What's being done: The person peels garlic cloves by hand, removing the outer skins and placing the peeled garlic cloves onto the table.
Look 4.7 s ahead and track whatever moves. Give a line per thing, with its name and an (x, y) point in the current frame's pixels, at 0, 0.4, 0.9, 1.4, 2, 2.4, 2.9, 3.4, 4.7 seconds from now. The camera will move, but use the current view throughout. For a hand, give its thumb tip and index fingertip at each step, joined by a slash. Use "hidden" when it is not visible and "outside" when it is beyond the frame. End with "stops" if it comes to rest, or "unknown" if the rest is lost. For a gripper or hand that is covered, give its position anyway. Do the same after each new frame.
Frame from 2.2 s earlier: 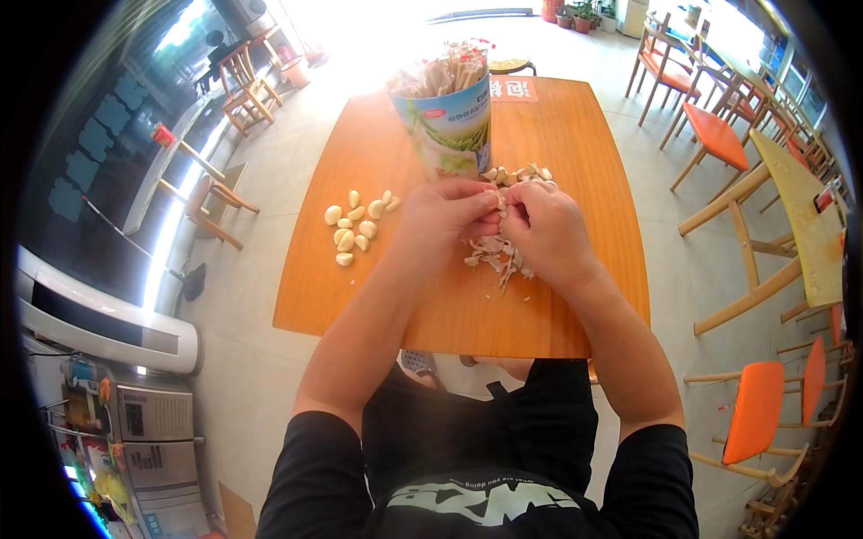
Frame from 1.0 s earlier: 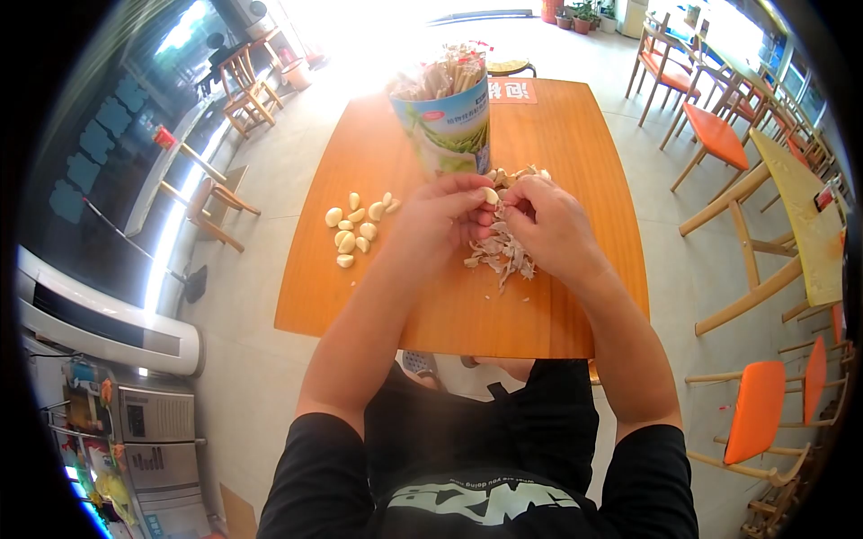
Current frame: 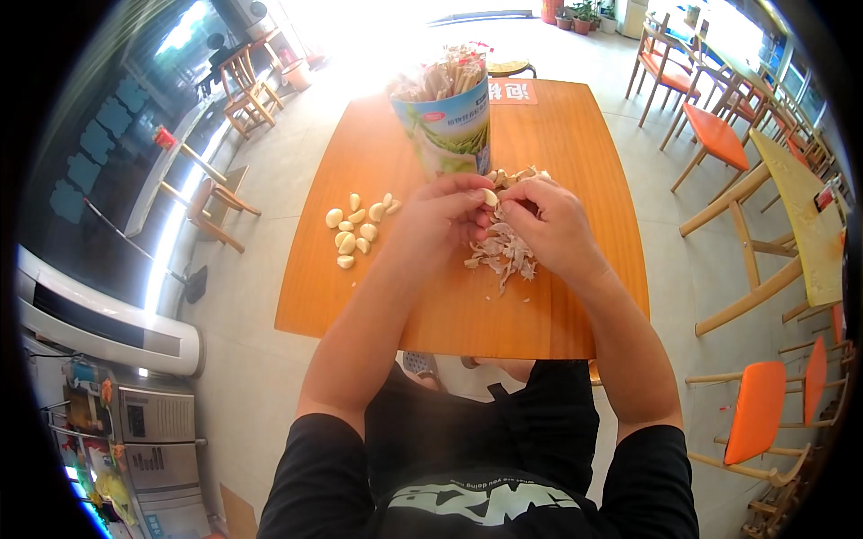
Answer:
right hand: (513, 204)/(512, 206) (511, 205)/(513, 203) (511, 207)/(511, 206) (517, 203)/(518, 204) (509, 206)/(513, 205) (508, 207)/(510, 203) (516, 199)/(521, 200) (517, 202)/(519, 199) (530, 191)/(537, 189)

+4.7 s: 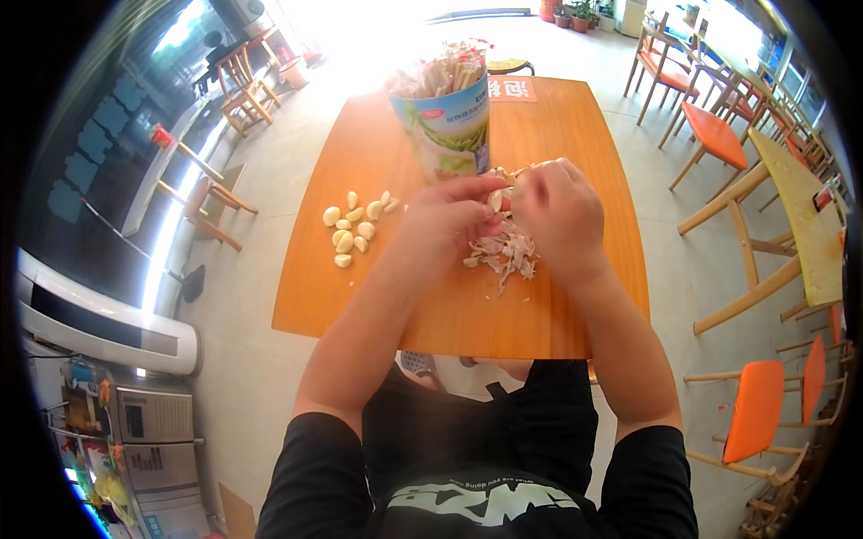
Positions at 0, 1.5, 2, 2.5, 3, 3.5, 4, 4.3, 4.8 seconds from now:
left hand: (484, 201)/(501, 181) (493, 203)/(500, 201) (492, 198)/(502, 197) (479, 191)/(492, 189) (485, 196)/(494, 196) (481, 194)/(493, 193) (479, 190)/(492, 187) stops
right hand: (530, 189)/(537, 188) (518, 206)/(523, 207) (509, 203)/(516, 203) stops

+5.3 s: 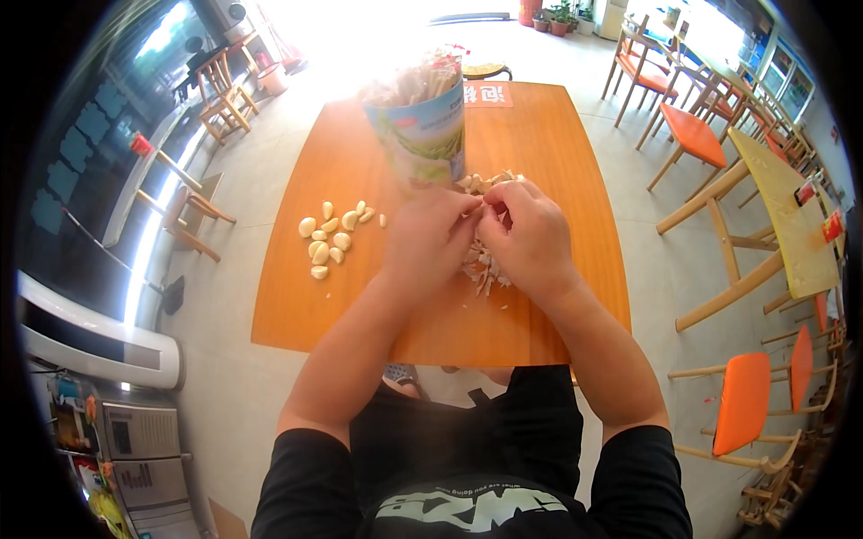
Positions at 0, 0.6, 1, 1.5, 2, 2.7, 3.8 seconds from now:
left hand: (471, 215)/(476, 202) (460, 201)/(458, 187) (467, 205)/(470, 192) (459, 197)/(465, 190) (465, 204)/(467, 203) (461, 209)/(469, 203) (464, 211)/(477, 200)

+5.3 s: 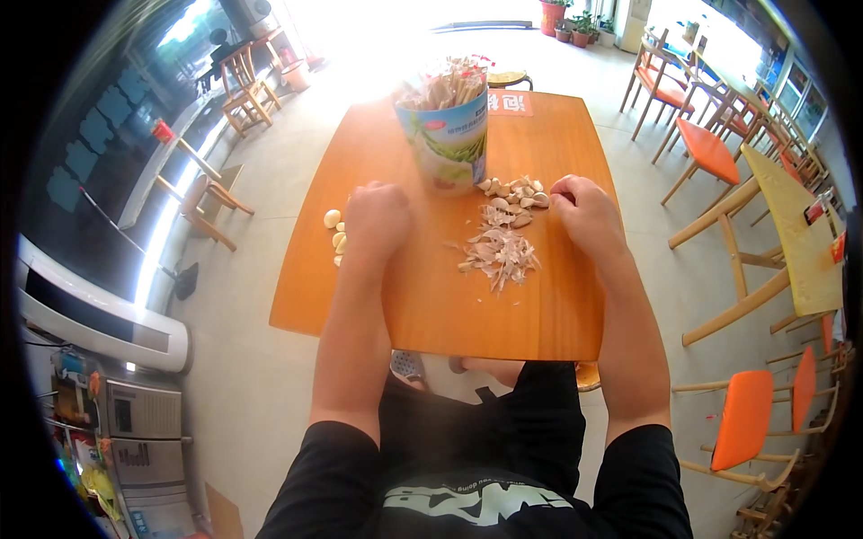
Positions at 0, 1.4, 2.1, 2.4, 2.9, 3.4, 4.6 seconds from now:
left hand: (395, 208)/(401, 205) (490, 193)/(499, 188) (502, 210)/(510, 194) (497, 212)/(510, 195) (497, 223)/(513, 211) (496, 225)/(513, 213) (473, 188)/(479, 179)
right hand: (559, 196)/(558, 193) (509, 195)/(510, 188) (517, 206)/(500, 201) (516, 206)/(499, 209) (510, 217)/(496, 220) (513, 215)/(504, 212) (503, 214)/(498, 204)

